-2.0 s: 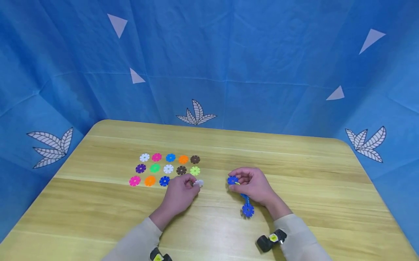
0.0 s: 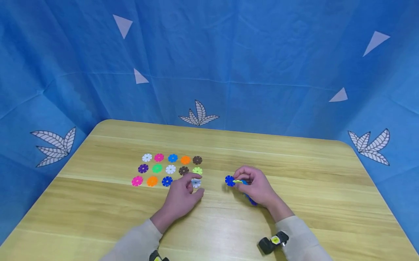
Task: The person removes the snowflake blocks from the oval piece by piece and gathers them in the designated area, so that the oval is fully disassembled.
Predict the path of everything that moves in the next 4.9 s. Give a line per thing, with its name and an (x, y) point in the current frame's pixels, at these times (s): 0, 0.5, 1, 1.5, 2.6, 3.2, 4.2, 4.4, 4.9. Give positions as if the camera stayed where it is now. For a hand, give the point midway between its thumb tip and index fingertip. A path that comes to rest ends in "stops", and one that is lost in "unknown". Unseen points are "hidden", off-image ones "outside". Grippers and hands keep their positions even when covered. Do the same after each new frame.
dark blue snowflake block: (230, 181) (226, 186) (225, 186) (223, 189) (205, 188) (175, 188) (136, 190) (133, 192) (132, 195)
yellow-green snowflake block: (237, 181) (234, 184) (232, 185) (231, 188) (232, 185) stops
left hand: (205, 184) (221, 185) (229, 185) (228, 189) (211, 189) (182, 188) (144, 188) (141, 190) (137, 194)
right hand: (236, 181) (232, 184) (233, 187) (233, 191) (232, 188) stops

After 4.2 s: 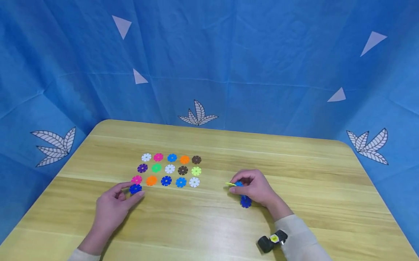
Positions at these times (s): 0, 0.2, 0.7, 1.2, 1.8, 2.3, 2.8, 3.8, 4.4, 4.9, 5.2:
yellow-green snowflake block: (231, 184) (231, 184) (231, 184) (231, 184) (228, 182) (228, 182) (225, 179) (221, 186) stops
light blue snowflake block: (239, 185) (239, 185) (239, 185) (239, 185) (236, 183) (234, 184) (231, 182) (230, 185) (227, 186) stops
light blue snowflake block: (244, 197) (244, 197) (244, 197) (244, 197) hidden hidden hidden hidden hidden hidden (233, 187)
dark blue snowflake block: (245, 202) (245, 202) (246, 202) (246, 203) (244, 199) (244, 198) (240, 197) hidden hidden hidden (239, 188)
left hand: (143, 188) (140, 189) (136, 193) (136, 194) (152, 198) (172, 198) (189, 198) (226, 187) (223, 187) stops

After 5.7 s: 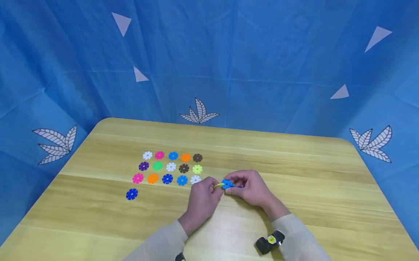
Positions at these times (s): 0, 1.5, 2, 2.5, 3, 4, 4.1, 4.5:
yellow-green snowflake block: (219, 185) (219, 186) (208, 189) (188, 189) (164, 189) (148, 193) stops
dark blue snowflake block: (240, 187) hidden (244, 195) (246, 183) stops
left hand: (222, 187) (221, 188) (210, 191) (191, 190) (167, 190) (150, 191) stops

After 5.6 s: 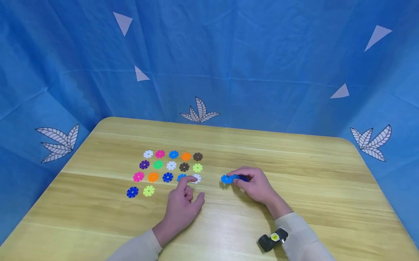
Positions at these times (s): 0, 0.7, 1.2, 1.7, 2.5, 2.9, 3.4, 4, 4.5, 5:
light blue snowflake block: (227, 179) (226, 182) (226, 182) (218, 184) (192, 189) (176, 190) (167, 191) stops
left hand: (202, 187) (230, 181) (232, 183) (225, 184) (199, 188) (184, 189) (174, 190) (170, 189) (173, 196) (189, 205)

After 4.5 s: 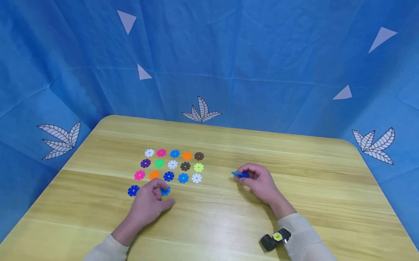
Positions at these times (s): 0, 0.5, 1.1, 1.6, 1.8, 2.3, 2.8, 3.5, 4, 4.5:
light blue snowflake block: (236, 174) (232, 172) (226, 179) (225, 180) (224, 180) (219, 180) (215, 188) (184, 192) (180, 191) (180, 191)
dark blue snowflake block: (244, 175) (240, 175) (235, 178) (234, 180) (233, 180) (236, 179) (235, 178) (235, 179) (234, 179) (220, 187)
left hand: (174, 195) (190, 204) (218, 198) (229, 181) (229, 181) (224, 182) (218, 189) (189, 192) (183, 190) (182, 188)
right hand: (238, 177) (235, 177) (234, 179) (233, 181) (233, 181) (234, 180) (234, 179) (233, 180) (233, 180) (218, 188)

